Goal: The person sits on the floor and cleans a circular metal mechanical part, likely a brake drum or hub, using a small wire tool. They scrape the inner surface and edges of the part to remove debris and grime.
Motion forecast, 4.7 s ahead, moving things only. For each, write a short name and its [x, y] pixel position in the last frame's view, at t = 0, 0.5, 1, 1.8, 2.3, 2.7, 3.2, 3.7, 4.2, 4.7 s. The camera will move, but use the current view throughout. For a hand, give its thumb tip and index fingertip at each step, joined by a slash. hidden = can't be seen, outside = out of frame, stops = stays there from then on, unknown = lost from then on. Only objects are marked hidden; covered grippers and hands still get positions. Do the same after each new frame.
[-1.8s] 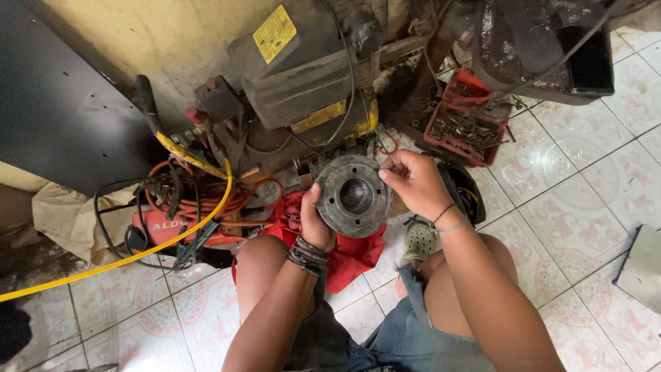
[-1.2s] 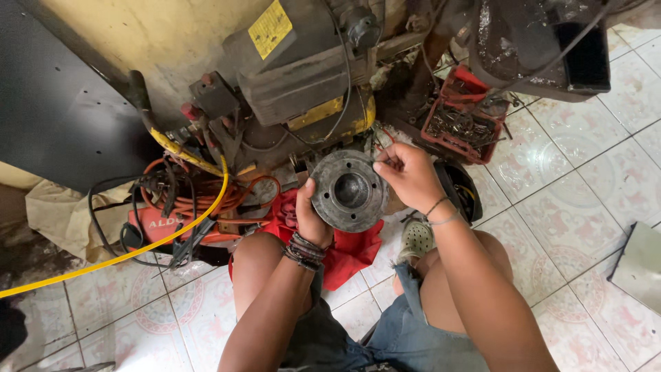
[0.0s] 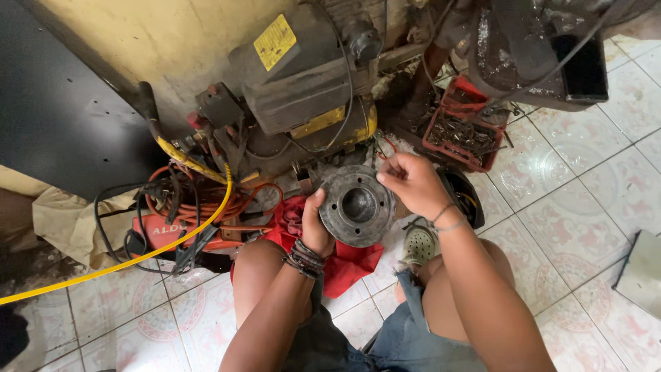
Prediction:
round finned metal part: [356, 205] [351, 202] [358, 206] [338, 192] [336, 192] [332, 189] [330, 188] [348, 201] [365, 187] [355, 184]
small dark scraping tool: [377, 173] [380, 184] [375, 171] [399, 167] [362, 198] [365, 194] [389, 182] [397, 161] [413, 157] [397, 158]
left hand: [321, 184]/[343, 176] [315, 181]/[338, 174] [325, 184]/[345, 179] [295, 182]/[319, 168] [330, 203]/[325, 171] [288, 183]/[310, 169] [284, 182]/[309, 168] [302, 179]/[336, 168] [335, 183]/[342, 169] [331, 189]/[328, 156]
right hand: [380, 178]/[381, 175] [382, 189]/[381, 185] [379, 176]/[378, 171] [402, 170]/[405, 165] [356, 196]/[357, 201] [358, 196]/[360, 197] [386, 183]/[387, 184] [400, 160]/[398, 155] [421, 154]/[415, 158] [399, 156]/[409, 153]

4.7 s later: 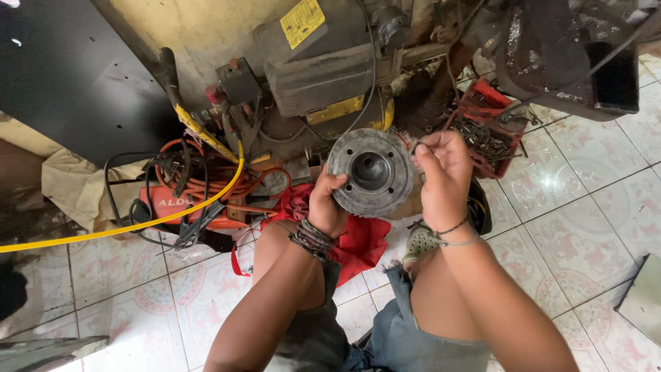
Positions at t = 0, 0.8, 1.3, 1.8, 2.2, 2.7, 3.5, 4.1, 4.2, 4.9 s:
round finned metal part: [370, 172] [350, 190] [343, 191] [345, 194] [346, 192] [345, 191] [344, 189] [355, 191] [353, 191] [337, 184]
small dark scraping tool: [416, 148] [362, 187] [355, 188] [357, 194] hidden hidden hidden [375, 185] [374, 185] hidden
left hand: [345, 174]/[344, 142] [335, 191]/[327, 151] [339, 196]/[324, 152] [339, 197]/[326, 155] [341, 194]/[329, 153] [341, 191]/[327, 154] [343, 191]/[325, 153] [357, 191]/[340, 155] [356, 190]/[339, 154] [340, 184]/[315, 153]
right hand: [419, 146]/[429, 143] [366, 194]/[365, 188] [361, 195]/[359, 196] [364, 202]/[362, 205] [370, 186]/[366, 191] [365, 194]/[361, 193] [368, 188]/[367, 190] [377, 190]/[373, 180] [375, 190]/[377, 177] [354, 184]/[364, 176]

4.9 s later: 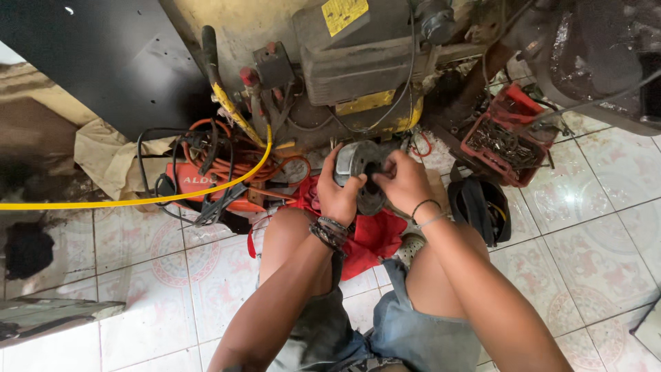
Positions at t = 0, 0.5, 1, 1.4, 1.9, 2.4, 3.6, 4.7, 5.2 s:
small dark scraping tool: hidden hidden hidden [405, 158] [390, 160] [385, 176] [395, 161] hidden hidden
left hand: [364, 175]/[342, 143] [371, 176]/[349, 140] [368, 179]/[346, 141] [361, 175]/[345, 139] [351, 168]/[348, 143] [357, 172]/[347, 142] [352, 170]/[338, 141] [374, 180]/[348, 141] [377, 181]/[352, 141]
right hand: [376, 177]/[387, 170] [380, 171]/[389, 168] [377, 177]/[387, 172] [405, 162]/[411, 157] [392, 162]/[394, 157] [389, 180]/[386, 172] [401, 167]/[394, 161] [385, 176]/[391, 174] [385, 172]/[390, 169]

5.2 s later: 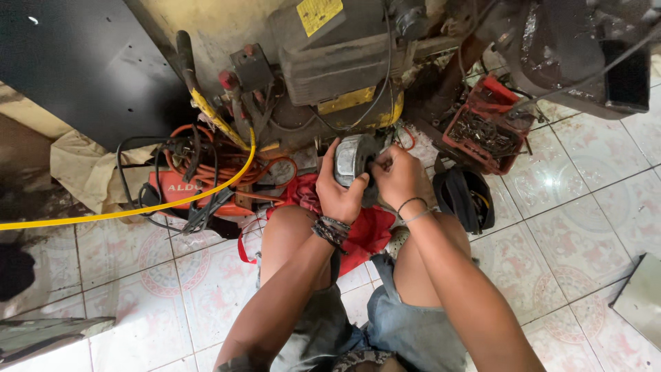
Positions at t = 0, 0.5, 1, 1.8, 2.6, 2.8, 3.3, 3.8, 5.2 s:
left hand: [365, 176]/[338, 138] [367, 178]/[340, 142] [364, 172]/[338, 138] [350, 164]/[332, 139] [356, 170]/[333, 140] [354, 170]/[331, 139] [358, 169]/[333, 137] [366, 172]/[341, 137] [358, 165]/[339, 134]

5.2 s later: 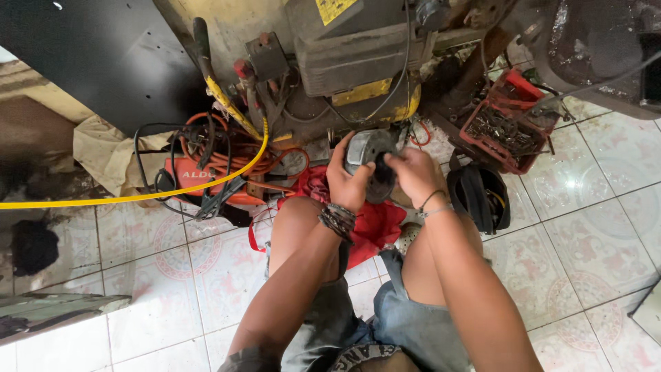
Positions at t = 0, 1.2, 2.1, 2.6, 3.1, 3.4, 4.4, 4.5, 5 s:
left hand: [370, 161]/[352, 129] [358, 161]/[349, 146] [377, 163]/[352, 136] [374, 164]/[349, 137] [375, 161]/[351, 136] [370, 157]/[351, 133] [373, 159]/[351, 136] [376, 163]/[353, 137] [376, 163]/[358, 139]
right hand: [389, 157]/[390, 163] [399, 140]/[398, 148] [387, 152]/[396, 157] [383, 154]/[391, 161] [380, 157]/[389, 161] [386, 150]/[394, 157] [383, 152]/[396, 159] [376, 162]/[388, 165] [386, 158]/[399, 161]

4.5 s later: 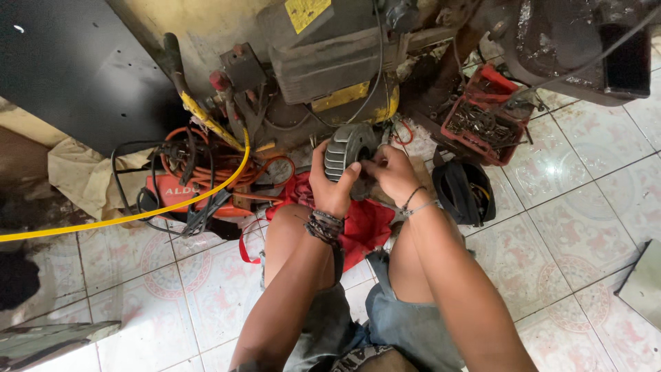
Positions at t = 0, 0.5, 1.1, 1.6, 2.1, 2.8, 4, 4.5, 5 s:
left hand: [359, 164]/[334, 141] [359, 164]/[339, 142] [362, 167]/[339, 140] [359, 171]/[336, 140] [361, 167]/[338, 140] [358, 165]/[335, 139] [343, 157]/[332, 136] [328, 153]/[332, 142] [357, 164]/[327, 135]
right hand: [360, 163]/[372, 165] [369, 158]/[382, 161] [367, 159]/[378, 162] [361, 166]/[370, 168] [369, 156]/[377, 162] [362, 159]/[371, 160] [375, 143]/[385, 152] [383, 140]/[389, 148] [360, 154]/[372, 160]

